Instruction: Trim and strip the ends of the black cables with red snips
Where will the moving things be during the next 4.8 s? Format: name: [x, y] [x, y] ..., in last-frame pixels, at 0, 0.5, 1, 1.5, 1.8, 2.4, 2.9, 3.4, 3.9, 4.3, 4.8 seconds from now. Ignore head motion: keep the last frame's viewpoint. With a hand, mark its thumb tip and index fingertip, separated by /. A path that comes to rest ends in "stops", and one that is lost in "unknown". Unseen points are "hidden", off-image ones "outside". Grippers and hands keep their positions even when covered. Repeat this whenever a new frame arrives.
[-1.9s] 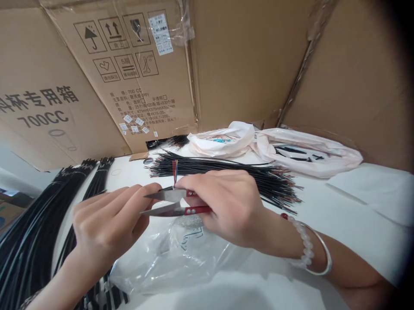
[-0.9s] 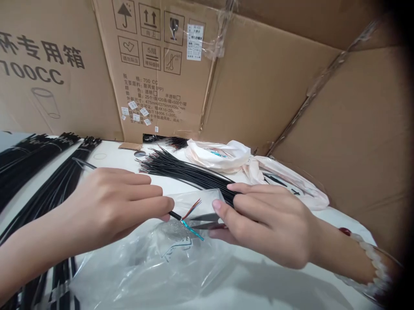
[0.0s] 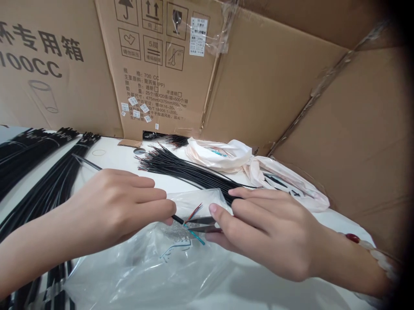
red thread snips: [211, 224] [208, 225] [209, 232] [200, 233] [197, 231] [225, 158] [206, 170] [194, 198] [205, 157] [209, 166] [258, 125]
black cable: [135, 191] [130, 189] [132, 192] [133, 189] [132, 191] [89, 181] [97, 188] [88, 207] [103, 191] [109, 188] [74, 190]
blue foil strip: [196, 236] [195, 237] [189, 247] [183, 244] [180, 240] [176, 155] [179, 168] [168, 199] [184, 172] [194, 168] [249, 126]
left hand: [163, 206]/[161, 213] [159, 203]/[160, 216] [158, 205]/[152, 224] [160, 220]/[152, 228] [154, 223]/[152, 229] [148, 169]/[148, 164] [141, 178]/[156, 180] [139, 212]/[138, 228] [134, 176]/[160, 160] [140, 176]/[160, 164] [118, 170]/[140, 184]
right hand: [221, 217]/[216, 215] [223, 216]/[213, 215] [214, 228]/[212, 232] [203, 236]/[198, 228] [201, 232]/[193, 228] [194, 168]/[199, 167] [177, 176]/[188, 186] [183, 198]/[182, 208] [190, 154]/[185, 179] [175, 174]/[179, 179] [242, 124]/[235, 127]

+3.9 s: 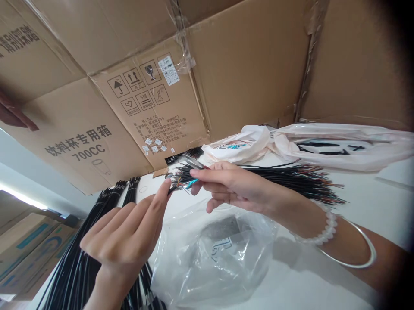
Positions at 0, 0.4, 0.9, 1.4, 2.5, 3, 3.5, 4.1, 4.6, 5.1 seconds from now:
red thread snips: [198, 167] [204, 172] [246, 111] [218, 132] [210, 139] [235, 116] [205, 110] [152, 135] [196, 160] [184, 210]
black cable: [142, 215] [145, 212] [128, 219] [137, 215] [145, 212] [157, 158] [76, 266] [115, 208] [133, 200] [126, 198]
blue foil strip: [190, 183] [193, 178] [239, 116] hidden hidden hidden hidden hidden hidden hidden
left hand: [161, 199]/[168, 183] [165, 198]/[172, 185] [146, 200]/[163, 204] [163, 196]/[177, 198] [137, 199]/[140, 217] unknown
right hand: [185, 170]/[191, 189] [179, 188]/[186, 190] [231, 118]/[229, 123] [201, 139]/[203, 143] [189, 141]/[199, 154] [214, 118]/[212, 130] [191, 109]/[187, 115] [140, 134]/[146, 138] [174, 162]/[181, 168] [191, 204]/[167, 153]

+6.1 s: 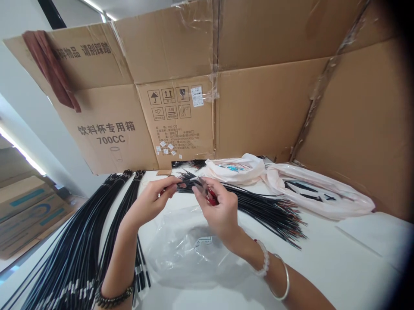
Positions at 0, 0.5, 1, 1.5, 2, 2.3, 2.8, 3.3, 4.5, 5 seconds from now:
red thread snips: [207, 192] [224, 193] [220, 194] [219, 204] [230, 178] [229, 177] [203, 197] [221, 169] [214, 175] [215, 174]
black cable: [158, 193] [170, 198] [172, 199] [182, 193] [185, 193] [188, 187] [187, 187] [185, 186] [183, 176] [188, 171]
left hand: [177, 186]/[182, 185] [186, 191]/[191, 192] [187, 191]/[192, 196] [188, 188]/[184, 208] [192, 189]/[195, 191] [191, 189]/[197, 181] [191, 188]/[197, 179] [190, 188]/[197, 188] [191, 198]/[192, 200] [183, 195]/[192, 183]
right hand: [197, 189]/[199, 182] [211, 186]/[214, 177] [213, 186]/[209, 184] [215, 190]/[206, 188] [207, 176]/[217, 181] [208, 173]/[215, 166] [210, 186]/[201, 178] [205, 177]/[199, 175] [200, 183]/[198, 188] [197, 185]/[201, 187]

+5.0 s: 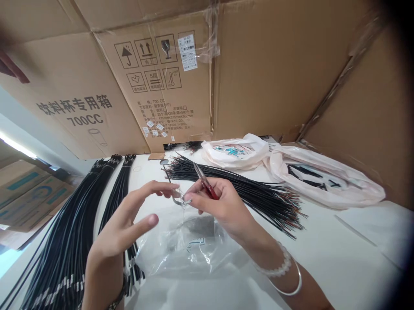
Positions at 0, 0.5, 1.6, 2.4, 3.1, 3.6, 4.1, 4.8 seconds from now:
red thread snips: [206, 183] [200, 193] [198, 195] [203, 191] [199, 192] [200, 190] [201, 186] [206, 182]
black cable: [169, 178] [168, 186] [168, 184] [176, 187] [177, 188] [181, 187] [171, 182] [171, 182]
left hand: [162, 216]/[176, 193] [173, 202]/[167, 213] [171, 196]/[169, 207] [181, 204]/[179, 214] [178, 212]/[174, 219] [179, 202]/[175, 208] [153, 210]/[169, 196] [166, 198]/[172, 190]
right hand: [180, 204]/[187, 201] [171, 207]/[183, 206] [173, 205]/[181, 206] [180, 201]/[193, 204] [175, 213]/[182, 207] [174, 207]/[184, 205] [177, 206]/[187, 202] [183, 199]/[189, 198]

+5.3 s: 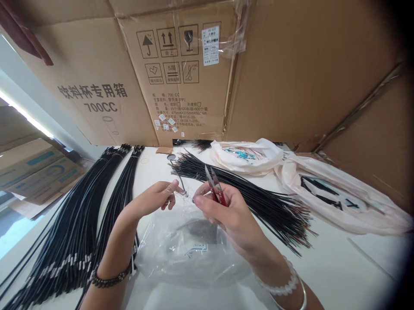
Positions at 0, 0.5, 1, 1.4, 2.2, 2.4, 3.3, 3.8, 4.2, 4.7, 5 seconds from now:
red thread snips: [215, 187] [202, 215] [201, 221] [230, 231] [192, 235] [191, 233] [197, 237] [201, 233] [200, 234] [205, 231] [201, 234]
black cable: [180, 179] [183, 191] [155, 185] [100, 166] [158, 161] [161, 161] [156, 163] [159, 167] [155, 165] stops
left hand: [181, 181]/[180, 198] [179, 176]/[185, 181] [136, 164]/[149, 159] [118, 176]/[116, 176] [165, 192]/[160, 199] [167, 191]/[162, 199] [159, 170]/[165, 203] [160, 173]/[162, 198] [158, 172]/[159, 195] [155, 170]/[158, 191] [156, 170]/[159, 190]
right hand: [190, 203]/[195, 202] [169, 238]/[183, 225] [188, 237]/[194, 236] [210, 239]/[221, 233] [201, 230]/[199, 234] [200, 228]/[198, 233] [205, 231]/[206, 235] [209, 227]/[208, 231] [207, 227]/[207, 231] [213, 225]/[212, 231] [210, 228]/[209, 233]

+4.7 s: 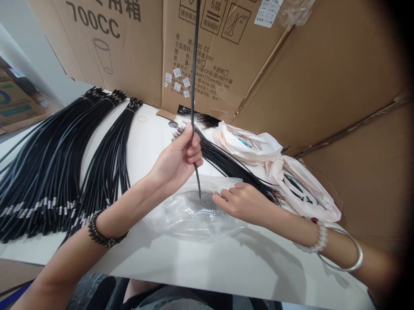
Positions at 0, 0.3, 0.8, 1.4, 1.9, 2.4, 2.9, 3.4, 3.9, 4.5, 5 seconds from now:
red thread snips: [215, 197] [208, 199] [203, 202] [204, 200] [208, 197] [203, 199] [202, 198] [204, 197] [203, 201] [205, 200] [209, 195]
black cable: [192, 116] [192, 117] [186, 114] [185, 115] [189, 115] [181, 111] [176, 110] [173, 110] [173, 111] [174, 110] [186, 112]
left hand: [189, 122]/[191, 146] [190, 122]/[192, 145] [185, 122]/[190, 141] [183, 121]/[188, 141] [185, 122]/[192, 140] [183, 117]/[191, 134] [178, 115]/[187, 132] [176, 114]/[185, 131] [174, 113]/[185, 131] [176, 114]/[183, 134] [187, 122]/[192, 137]
right hand: [225, 193]/[221, 198] [220, 195]/[215, 199] [211, 199]/[209, 201] [213, 198]/[210, 200] [219, 196]/[215, 200] [216, 196]/[213, 203] [214, 195]/[212, 201] [217, 195]/[214, 201] [210, 198]/[213, 201] [217, 196]/[214, 201] [222, 194]/[218, 199]

